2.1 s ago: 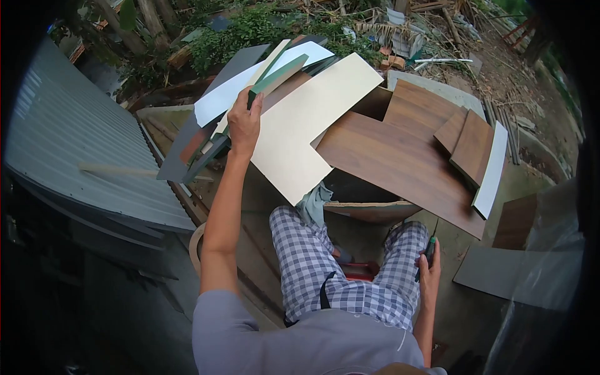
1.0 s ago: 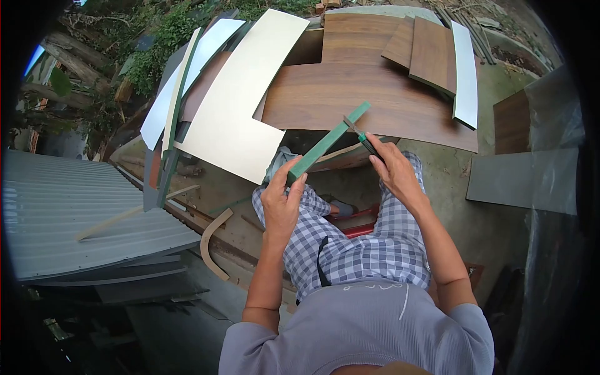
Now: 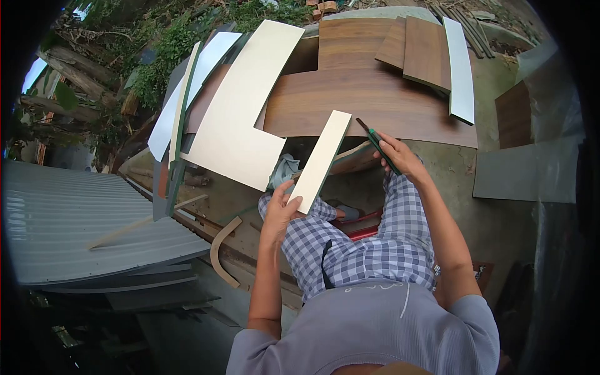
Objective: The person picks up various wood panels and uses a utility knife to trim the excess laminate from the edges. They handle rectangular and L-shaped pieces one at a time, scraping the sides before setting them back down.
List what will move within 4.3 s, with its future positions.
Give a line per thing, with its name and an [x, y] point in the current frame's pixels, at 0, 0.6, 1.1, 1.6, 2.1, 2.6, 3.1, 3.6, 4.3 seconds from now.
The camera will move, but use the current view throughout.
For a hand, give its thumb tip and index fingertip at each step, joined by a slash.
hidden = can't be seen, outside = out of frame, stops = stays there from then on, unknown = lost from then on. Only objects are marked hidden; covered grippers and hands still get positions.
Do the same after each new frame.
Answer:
green and black utility knife: [377, 143] [341, 211] [393, 138] [373, 191] [386, 181] [387, 176] [380, 177] [387, 177] [400, 183]
short cream panel with green edges: [321, 162] [328, 158] [341, 185] [430, 53] [444, 51] stops
long narrow cream strip with green edges: [183, 99] [183, 99] [183, 99] [183, 99] [183, 99] [183, 99] [183, 99] [171, 109] [258, 132]
left hand: [301, 196]/[294, 181] [306, 184]/[318, 171] [308, 210]/[325, 195] [423, 67]/[419, 57] [444, 63]/[434, 53] [360, 67]/[339, 60] [154, 165]/[159, 168] [144, 169]/[149, 162] [165, 201]/[177, 192]
right hand: [381, 144]/[376, 133] [355, 226]/[342, 207] [397, 158]/[395, 135] [379, 201]/[377, 181] [389, 194]/[388, 174] [387, 187]/[386, 170] [380, 186]/[380, 167] [386, 186]/[387, 168] [398, 195]/[400, 174]

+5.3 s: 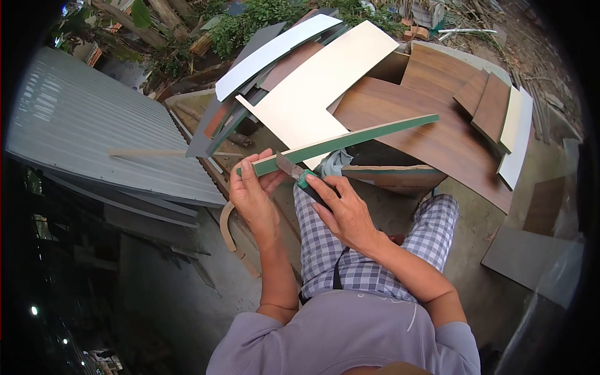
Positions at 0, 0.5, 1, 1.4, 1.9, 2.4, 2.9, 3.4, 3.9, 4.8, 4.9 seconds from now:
green and black utility knife: [307, 183] [407, 146] [436, 135] [438, 135] [396, 138] [325, 177] [300, 207] [396, 158] [413, 149] [451, 128] [453, 137]
long narrow cream strip with green edges: [337, 142] [346, 139] [350, 135] [346, 137] [338, 149] [341, 155] [345, 157] [347, 152] [352, 147] stops
left hand: [242, 161]/[257, 157] [240, 161]/[254, 157] [238, 160]/[252, 158] [241, 161]/[255, 159] [246, 164]/[255, 157] [272, 185]/[258, 164] [279, 192]/[265, 172] [274, 183]/[261, 167] [273, 177]/[263, 163] [267, 171]/[260, 160] [266, 170]/[260, 161]
right hand: [318, 208]/[311, 177] [405, 162]/[413, 138] [433, 145]/[441, 128] [435, 142]/[443, 130] [404, 155]/[404, 132] [344, 204]/[332, 166] [327, 236]/[309, 195] [406, 174]/[405, 149] [423, 161]/[422, 140] [453, 130]/[452, 128] [455, 130]/[450, 134]

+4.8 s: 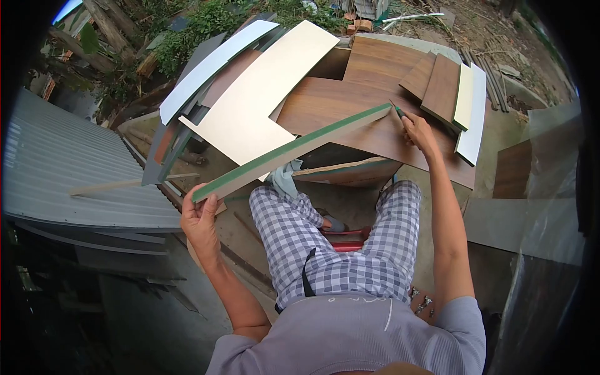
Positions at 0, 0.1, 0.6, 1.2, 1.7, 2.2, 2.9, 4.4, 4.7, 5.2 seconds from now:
green and black utility knife: [400, 115] [403, 124] [403, 139] [398, 174] [398, 221] [408, 219] [403, 216] [401, 210] [403, 210] [404, 163]
long narrow cream strip with green edges: [294, 149] [293, 149] [294, 150] [343, 178] [419, 110] [449, 102] stops
wide white and gray notched panel: [213, 66] [213, 66] [213, 66] [213, 66] [213, 66] [213, 66] [213, 66] [205, 43] [256, 67] [270, 53]
left hand: [212, 194]/[204, 184] [211, 193]/[205, 183] [212, 193]/[208, 189] [307, 236]/[307, 242] [396, 154]/[389, 169] [446, 129]/[435, 142] [191, 134]/[200, 133] [128, 91]/[135, 89] [140, 72]/[150, 71] [140, 39]/[163, 37]
right hand: [402, 117]/[401, 115] [404, 117]/[400, 121] [407, 131]/[402, 141] [405, 175]/[398, 164] [405, 219]/[400, 207] [416, 219]/[410, 208] [412, 214]/[404, 206] [409, 207]/[402, 201] [412, 208]/[404, 202] [413, 176]/[405, 154]

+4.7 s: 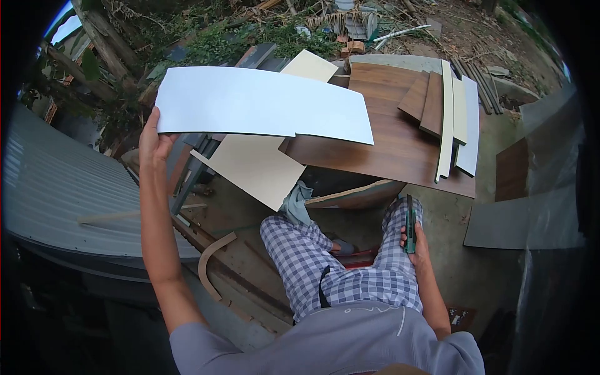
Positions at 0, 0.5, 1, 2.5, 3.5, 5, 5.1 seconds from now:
green and black utility knife: [410, 226] [408, 184] outside [395, 184] [395, 192] [390, 118] [389, 123]
wide white and gray notched panel: [266, 103] [284, 94] [293, 96] [278, 136] [301, 118] [320, 84] [322, 86]
left hand: [155, 107]/[163, 106] [163, 79]/[184, 77] [155, 94]/[187, 87] [152, 158]/[168, 145] [203, 107]/[206, 69] [280, 19]/[258, 24] [278, 20]/[255, 26]
right hand: [418, 223]/[410, 218] [416, 195]/[408, 175] outside [397, 172]/[390, 179] [401, 189]/[396, 178] [392, 131]/[392, 113] [391, 135]/[390, 120]

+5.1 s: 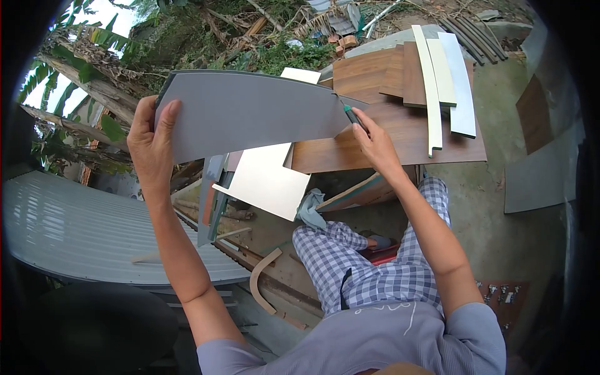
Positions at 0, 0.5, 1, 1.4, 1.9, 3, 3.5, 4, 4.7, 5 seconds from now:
green and black utility knife: [351, 114] [357, 126] [353, 130] [355, 131] [356, 134] [361, 121] [357, 111] [375, 125] [368, 189] [391, 212]
wide white and gray notched panel: [258, 112] [256, 112] [254, 116] [255, 119] [255, 118] [253, 123] [254, 124] [258, 134] [281, 110] [333, 86]
left hand: [174, 100]/[172, 105] [171, 102]/[169, 107] [169, 108]/[168, 111] [169, 113]/[168, 111] [171, 112]/[169, 111] [162, 121]/[162, 119] [157, 123]/[158, 127] [168, 147]/[165, 141] [223, 140]/[218, 130] [318, 115]/[319, 103]
right hand: [353, 125]/[354, 110] [364, 114]/[349, 107] [360, 116]/[343, 117] [359, 116]/[345, 113] [363, 120]/[349, 121] [364, 129]/[364, 113] [362, 117]/[364, 105] [377, 131]/[377, 126] [372, 179]/[362, 173] [397, 205]/[387, 195]

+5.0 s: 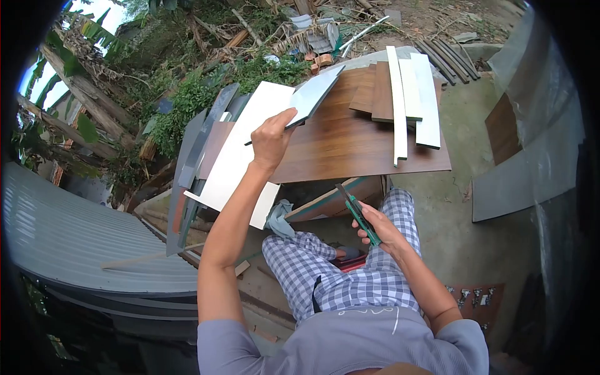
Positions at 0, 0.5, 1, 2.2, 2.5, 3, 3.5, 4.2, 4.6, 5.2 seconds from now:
green and black utility knife: [359, 217] [388, 238] [379, 229] [368, 229] [367, 229] [372, 227] [343, 203] [191, 266] [166, 280] [194, 287]
wide white and gray notched panel: [307, 99] [323, 113] [341, 126] stops
large L-shaped cream panel: [238, 148] [238, 148] [238, 148] [241, 160] [231, 159] [227, 168] [211, 215] [228, 217] [226, 223] [228, 223]
left hand: [293, 125]/[295, 113] [320, 160]/[329, 146] [345, 179]/[352, 164] [214, 197]/[218, 195] [204, 187]/[204, 182] [196, 200]/[194, 195] [184, 265]/[179, 258] [200, 275]/[189, 266] [199, 277]/[193, 270] [203, 279]/[195, 274]
right hand: [364, 209]/[355, 202] [394, 232]/[385, 225] [383, 223]/[375, 216] [372, 223]/[367, 216] [371, 222]/[366, 214] [375, 221]/[372, 213] [343, 203]/[340, 190] [189, 271]/[189, 249] [174, 290]/[168, 257] [217, 304]/[189, 271]

